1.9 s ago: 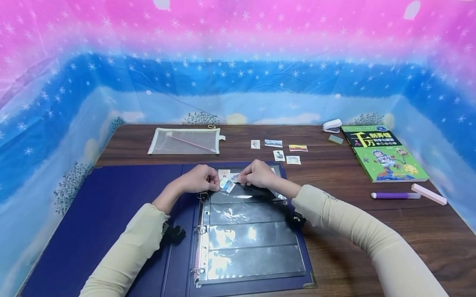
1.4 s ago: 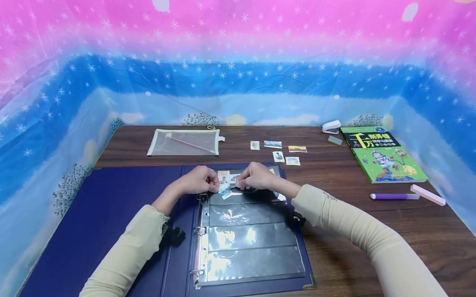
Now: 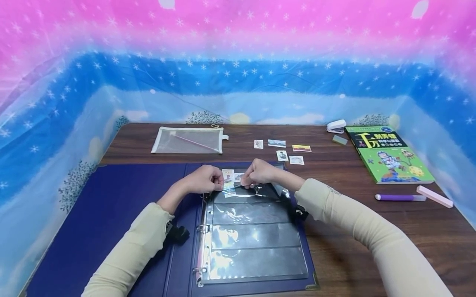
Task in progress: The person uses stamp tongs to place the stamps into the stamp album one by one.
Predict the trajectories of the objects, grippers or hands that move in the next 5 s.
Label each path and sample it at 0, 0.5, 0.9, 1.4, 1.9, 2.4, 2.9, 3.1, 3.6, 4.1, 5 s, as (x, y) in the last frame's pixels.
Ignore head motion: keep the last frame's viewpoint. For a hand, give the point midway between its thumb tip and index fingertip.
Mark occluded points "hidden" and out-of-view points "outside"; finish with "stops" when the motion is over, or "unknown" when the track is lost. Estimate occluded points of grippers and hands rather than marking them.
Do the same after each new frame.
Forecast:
metal stamp tongs: (239, 186) (238, 188) (236, 189) (237, 184) (262, 145) (268, 140) (266, 143) (265, 143) (265, 138) (250, 172) (251, 184)
small white stamp with reddish picture: (259, 144) (259, 144) (259, 144) (259, 144) (259, 144) (259, 144) (259, 144) (255, 145) (254, 143) (239, 179) (241, 191)
right hand: (237, 183) (236, 184) (234, 185) (234, 180) (255, 146) (264, 140) (262, 142) (261, 141) (262, 138) (248, 168) (249, 179)

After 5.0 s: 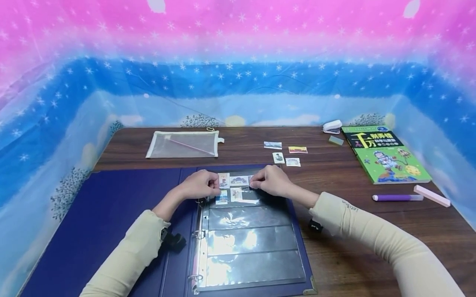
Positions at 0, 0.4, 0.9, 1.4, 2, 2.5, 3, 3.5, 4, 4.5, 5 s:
metal stamp tongs: (247, 187) (247, 188) (246, 188) (282, 153) (288, 155) (287, 154) (286, 149) (262, 166) (258, 178) (258, 180) (259, 186)
white stamp with dark portrait: (278, 158) (278, 158) (278, 158) (278, 158) (278, 158) (278, 158) (277, 154) (253, 173) (249, 182) (248, 183) (249, 191)
right hand: (245, 182) (245, 183) (244, 183) (275, 154) (284, 153) (284, 152) (282, 148) (260, 164) (256, 177) (254, 176) (257, 182)

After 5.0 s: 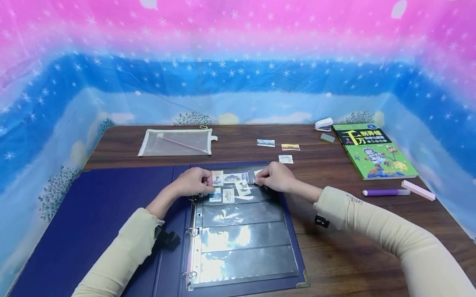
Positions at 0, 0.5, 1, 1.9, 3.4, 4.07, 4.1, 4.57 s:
metal stamp tongs: (252, 183) (253, 185) (254, 184) (255, 187) (294, 151) (296, 157) stops
right hand: (250, 180) (251, 181) (252, 179) (252, 180) (289, 152) (293, 156) stops

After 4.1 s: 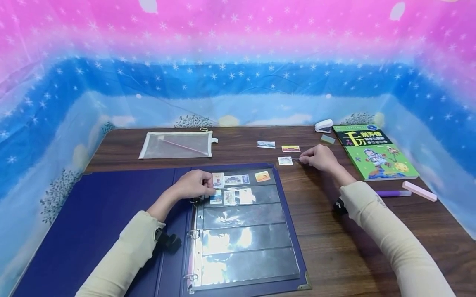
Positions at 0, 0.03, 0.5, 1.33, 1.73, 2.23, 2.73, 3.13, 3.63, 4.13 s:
metal stamp tongs: (297, 158) (297, 158) (296, 157) (278, 161) (272, 168) (270, 178) (271, 180) (272, 183) stops
white stamp with gray picture: (286, 161) (286, 161) (284, 160) (265, 166) (260, 174) (258, 182) (261, 187) (262, 191) stops
left hand: (210, 190) (210, 190) (210, 190) (214, 185) (227, 180) (233, 188) stops
right hand: (293, 158) (293, 158) (293, 155) (276, 159) (271, 166) (267, 173) (268, 175) (269, 179) stops

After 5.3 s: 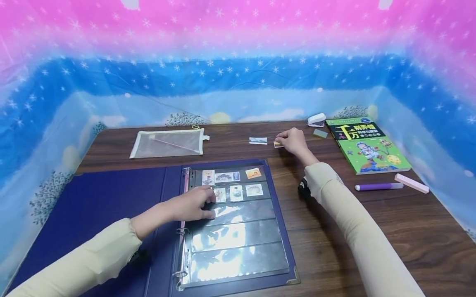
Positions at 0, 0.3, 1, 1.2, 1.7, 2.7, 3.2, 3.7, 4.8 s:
metal stamp tongs: (273, 140) (272, 141) (270, 137) (266, 137) (242, 180) (231, 203) (229, 205) (229, 207) (296, 141)
wide blue landscape stamp: (258, 141) (258, 141) (256, 139) (252, 139) (226, 187) (216, 212) stops
right hand: (270, 139) (270, 139) (266, 137) (263, 137) (240, 176) (230, 198) (227, 200) (227, 200) (292, 141)

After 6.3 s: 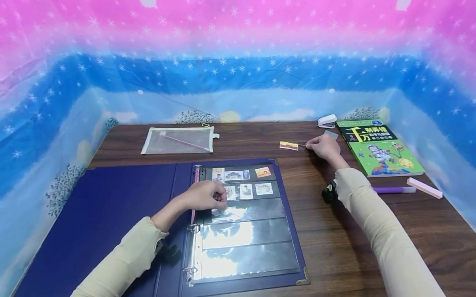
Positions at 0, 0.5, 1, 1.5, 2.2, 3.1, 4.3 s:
metal stamp tongs: (303, 145) (273, 158) (266, 187) (269, 195) (271, 198) (272, 198) (302, 143)
wide yellow and red stamp: (289, 146) (258, 163) (252, 194) (254, 202) (256, 207) stops
right hand: (300, 145) (273, 156) (265, 183) (266, 190) (269, 193) (268, 192) (298, 144)

